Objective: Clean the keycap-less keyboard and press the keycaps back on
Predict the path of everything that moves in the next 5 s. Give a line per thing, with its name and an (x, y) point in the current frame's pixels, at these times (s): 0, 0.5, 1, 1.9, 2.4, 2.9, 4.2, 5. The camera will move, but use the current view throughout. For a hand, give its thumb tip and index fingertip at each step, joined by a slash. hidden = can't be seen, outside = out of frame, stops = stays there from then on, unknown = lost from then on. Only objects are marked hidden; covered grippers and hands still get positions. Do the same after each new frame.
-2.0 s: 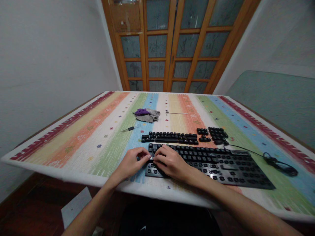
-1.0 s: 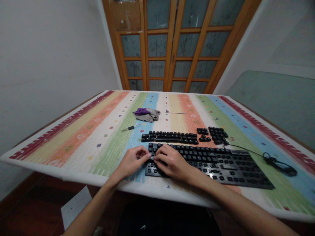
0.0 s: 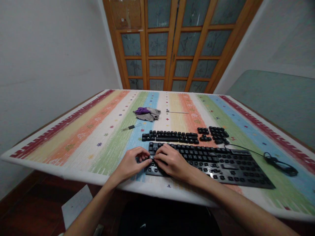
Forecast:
black keycap: hidden hidden hidden hidden (149, 131) (157, 146) (157, 158) (159, 160)
left hand: (152, 160)/(150, 157) (150, 159)/(149, 158) (152, 157)/(148, 161) (148, 131)/(147, 133) (151, 131)/(151, 132) (157, 146)/(156, 148) (158, 162)/(157, 165) (155, 130)/(154, 131)
right hand: (156, 159)/(154, 161) (155, 160)/(153, 162) (154, 164)/(154, 164) (164, 149)/(162, 149) (169, 147)/(167, 148) (163, 156)/(161, 150) (158, 166)/(157, 165) (172, 146)/(170, 150)

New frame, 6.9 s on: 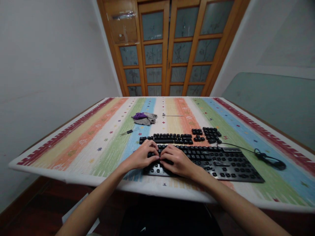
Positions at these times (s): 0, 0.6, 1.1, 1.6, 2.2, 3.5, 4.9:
black keycap: hidden hidden hidden hidden hidden (157, 137) (164, 158)
left hand: (159, 158)/(159, 159) (159, 158)/(159, 160) (158, 162)/(159, 161) (158, 162)/(159, 160) (159, 164)/(159, 167) (158, 138)/(156, 139) (163, 161)/(164, 162)
right hand: (161, 161)/(161, 163) (161, 161)/(161, 164) (161, 161)/(160, 163) (161, 162)/(160, 164) (160, 165)/(159, 165) (170, 150)/(168, 150) (167, 162)/(164, 164)

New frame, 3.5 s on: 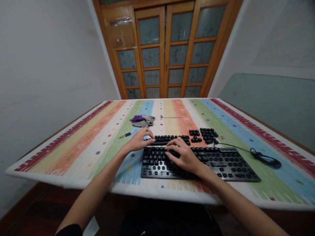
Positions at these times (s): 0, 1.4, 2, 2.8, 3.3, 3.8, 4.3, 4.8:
black keycap: (154, 139) (162, 160) stops
black keycap: hidden hidden hidden (156, 136) (165, 154) (166, 160) stops
left hand: (155, 140)/(154, 141) (161, 163)/(162, 164) (163, 171)/(165, 168) (157, 136)/(155, 137) (166, 158)/(165, 157) (166, 163)/(166, 161) (165, 163)/(166, 163) (166, 164)/(167, 165)
right hand: (167, 152)/(165, 152) (164, 164)/(162, 166) (163, 166)/(164, 168) (175, 149)/(173, 151) (171, 161)/(168, 159) (169, 165)/(167, 168) (168, 164)/(167, 164) (169, 164)/(166, 165)

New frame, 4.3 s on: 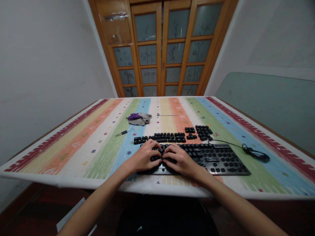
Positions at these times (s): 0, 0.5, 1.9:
left hand: (161, 160)/(162, 160) (162, 160)/(163, 161) (156, 133)/(155, 134)
right hand: (164, 160)/(162, 161) (165, 161)/(161, 162) (177, 150)/(176, 153)

